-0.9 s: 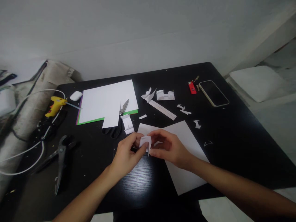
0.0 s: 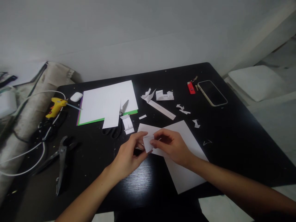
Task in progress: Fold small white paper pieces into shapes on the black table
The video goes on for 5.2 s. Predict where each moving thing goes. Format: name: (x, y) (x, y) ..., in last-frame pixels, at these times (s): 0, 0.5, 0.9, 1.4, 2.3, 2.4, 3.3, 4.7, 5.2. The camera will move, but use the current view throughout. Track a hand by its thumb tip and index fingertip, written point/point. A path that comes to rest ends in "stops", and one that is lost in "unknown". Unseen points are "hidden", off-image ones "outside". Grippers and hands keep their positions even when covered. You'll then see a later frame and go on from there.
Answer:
left hand: (147, 151)/(146, 134) (150, 154)/(148, 134) (153, 155)/(149, 132) (152, 154)/(147, 131) (152, 154)/(145, 130) (152, 153)/(145, 131) (153, 155)/(148, 131) (146, 140)/(144, 143) (147, 140)/(147, 144)

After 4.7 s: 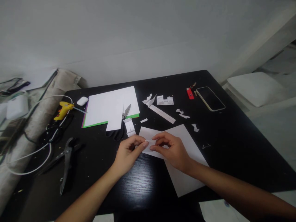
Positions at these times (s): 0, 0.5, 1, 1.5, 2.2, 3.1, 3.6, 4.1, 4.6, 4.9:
small folded white paper rectangle: (149, 146) (150, 144) (152, 151) (150, 147) (150, 150) (149, 150) (149, 145) (151, 154) (148, 148) (149, 147)
left hand: (147, 143)/(145, 146) (148, 143)/(147, 146) (151, 148)/(150, 152) (147, 145)/(147, 148) (148, 148)/(148, 151) (147, 146)/(146, 150) (142, 140)/(141, 142) (149, 149)/(149, 152) (142, 143)/(142, 147) (143, 142)/(143, 146)
right hand: (149, 147)/(152, 141) (149, 147)/(154, 142) (150, 144)/(153, 146) (151, 143)/(153, 145) (151, 147)/(152, 150) (149, 147)/(151, 149) (152, 142)/(154, 143) (151, 151)/(153, 152) (153, 143)/(156, 144) (151, 139)/(151, 143)

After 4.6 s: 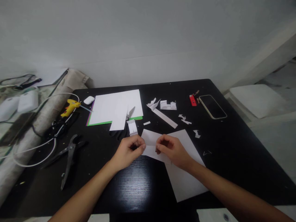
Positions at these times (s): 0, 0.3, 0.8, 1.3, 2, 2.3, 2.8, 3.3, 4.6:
small folded white paper rectangle: (150, 150) (151, 149) (151, 146) (153, 145) (150, 140) (150, 140) (146, 142) (146, 144) (148, 142)
left hand: (144, 144)/(144, 148) (145, 144)/(145, 148) (148, 146)/(149, 148) (148, 145)/(151, 143) (144, 141)/(145, 132) (147, 144)/(147, 134) (143, 138)/(144, 138) (144, 138)/(142, 137) (142, 137)/(137, 134)
right hand: (155, 145)/(158, 147) (154, 141)/(153, 145) (153, 144)/(153, 145) (152, 150)/(152, 142) (156, 144)/(157, 136) (156, 143)/(153, 135) (156, 143)/(151, 138) (152, 150)/(150, 139) (154, 146)/(157, 141)

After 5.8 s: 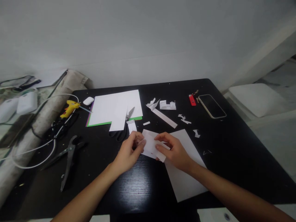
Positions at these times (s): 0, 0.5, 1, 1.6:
small folded white paper rectangle: (153, 147) (152, 143) (154, 139) (153, 137)
left hand: (145, 143)/(143, 140) (144, 140)/(142, 136) (147, 143)/(143, 132) (148, 147)/(150, 137)
right hand: (155, 146)/(155, 141) (157, 141)/(157, 136) (158, 139)/(158, 132) (161, 132)/(159, 128)

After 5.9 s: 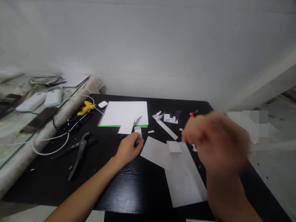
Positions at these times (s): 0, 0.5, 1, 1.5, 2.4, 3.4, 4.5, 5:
notched white paper cutout: (171, 119) (171, 120) (170, 120) (147, 143) (149, 147) stops
small creased white paper piece: (138, 131) (138, 131) (138, 131) (138, 131) (138, 131) (140, 133) (147, 126) (152, 129)
left hand: (141, 140)/(140, 142) (143, 143)/(142, 145) (144, 141)/(143, 141) (145, 139)/(143, 134) (146, 144)/(147, 146) (138, 139)/(139, 138) (139, 137)/(143, 129) (129, 136)/(132, 126)

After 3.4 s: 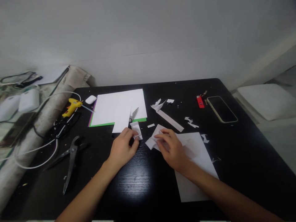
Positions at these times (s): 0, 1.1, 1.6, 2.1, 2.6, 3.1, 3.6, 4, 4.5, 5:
notched white paper cutout: (153, 141) (151, 142) (151, 143) (148, 142) (147, 142) (166, 108) stops
small creased white paper piece: (136, 131) (144, 123) (150, 126) stops
wide white paper strip: (122, 120) (122, 120) (122, 118) (123, 117) (140, 112) (164, 130) (161, 141) (160, 138) (156, 141) (148, 153)
left hand: (136, 137)/(137, 135) (136, 135)/(140, 125) (126, 133)/(128, 122) (125, 128)/(130, 122) (128, 131)/(134, 122) (147, 155)/(162, 154) (144, 154)/(152, 146) (147, 147)/(148, 148) (146, 143)/(142, 144) (145, 143)/(144, 140)
right hand: (159, 141)/(155, 137) (154, 147)/(146, 143) (153, 148)/(147, 142) (148, 155)/(145, 138) (147, 157)/(145, 137) (162, 135)/(158, 137) (161, 133)/(161, 143) (161, 138)/(153, 156) (167, 138)/(161, 151) (150, 152)/(153, 152)

